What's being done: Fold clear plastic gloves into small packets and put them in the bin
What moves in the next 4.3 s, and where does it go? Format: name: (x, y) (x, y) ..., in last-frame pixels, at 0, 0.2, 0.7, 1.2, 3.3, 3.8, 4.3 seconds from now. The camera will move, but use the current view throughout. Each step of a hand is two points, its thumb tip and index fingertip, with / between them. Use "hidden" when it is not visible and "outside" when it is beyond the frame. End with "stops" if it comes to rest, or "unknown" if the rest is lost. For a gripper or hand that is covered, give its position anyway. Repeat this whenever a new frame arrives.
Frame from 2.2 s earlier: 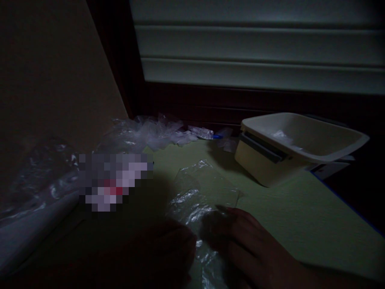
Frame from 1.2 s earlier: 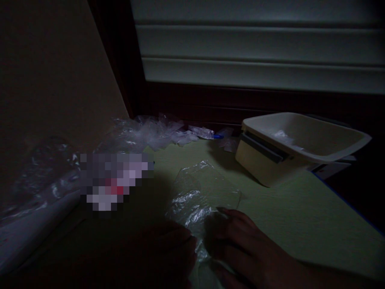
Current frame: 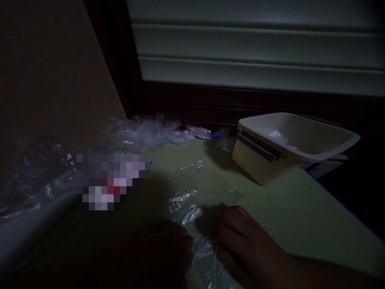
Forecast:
clear plastic glove: (200, 214) (200, 213) (200, 209) (201, 208) (199, 206) stops
left hand: (195, 277)/(193, 261) (196, 278)/(194, 263) (196, 274)/(195, 260) (195, 281)/(191, 265) (191, 245)/(188, 245) (190, 243)/(188, 245) (176, 223)/(180, 215)
right hand: (215, 239)/(212, 248) (215, 240)/(210, 247) (209, 237)/(206, 239) (214, 233)/(213, 247) (204, 258)/(190, 243) (203, 258)/(192, 243) (207, 258)/(198, 254)

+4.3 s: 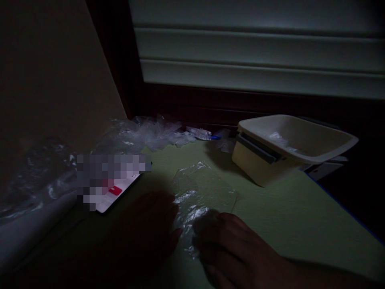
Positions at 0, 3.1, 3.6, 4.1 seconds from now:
clear plastic glove: (200, 206) (192, 232) (192, 237) (200, 242)
right hand: (207, 258)/(199, 255) (216, 240)/(208, 241) (220, 241)/(212, 243) (223, 207)/(214, 201)

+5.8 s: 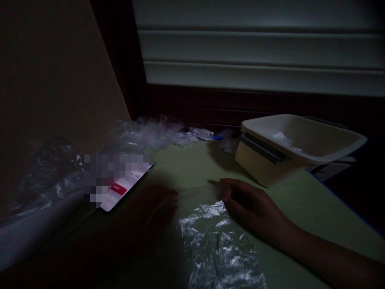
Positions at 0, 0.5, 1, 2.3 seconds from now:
clear plastic glove: (215, 242) (215, 244) (215, 246) (206, 250)
right hand: (225, 198)/(217, 184) (223, 200)/(215, 196) (229, 201)/(220, 205) (223, 217)/(200, 202)

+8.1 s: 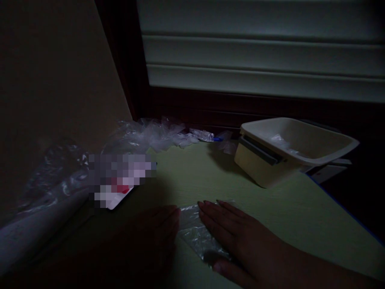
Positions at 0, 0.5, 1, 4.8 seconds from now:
left hand: (179, 243)/(185, 224) (182, 253)/(181, 226) (185, 254)/(182, 227) unknown
right hand: (213, 269)/(197, 218) (193, 285)/(184, 218) (237, 259)/(220, 212) (231, 249)/(211, 238)

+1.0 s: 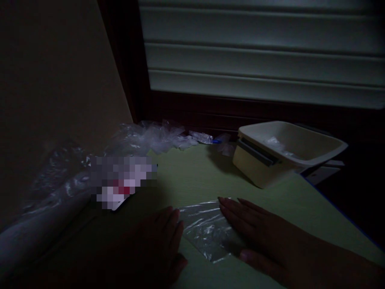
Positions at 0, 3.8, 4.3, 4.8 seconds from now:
right hand: (237, 255)/(219, 211) (230, 246)/(212, 236) (226, 254)/(210, 239) (230, 247)/(214, 234)

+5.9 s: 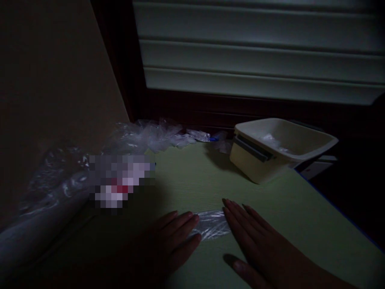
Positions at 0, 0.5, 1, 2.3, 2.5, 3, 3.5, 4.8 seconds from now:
clear plastic glove: (210, 225) (205, 225) (208, 232) (205, 229) (203, 227) (203, 221) (203, 214) (192, 215)
left hand: (187, 256)/(200, 239) (195, 245)/(200, 239) (198, 273)/(207, 239) unknown
right hand: (234, 259)/(225, 214) (220, 223)/(213, 189) (219, 230)/(203, 207) (220, 251)/(211, 248) (222, 245)/(216, 254) (220, 249)/(207, 248) (211, 236)/(207, 247) (208, 260)/(192, 237)

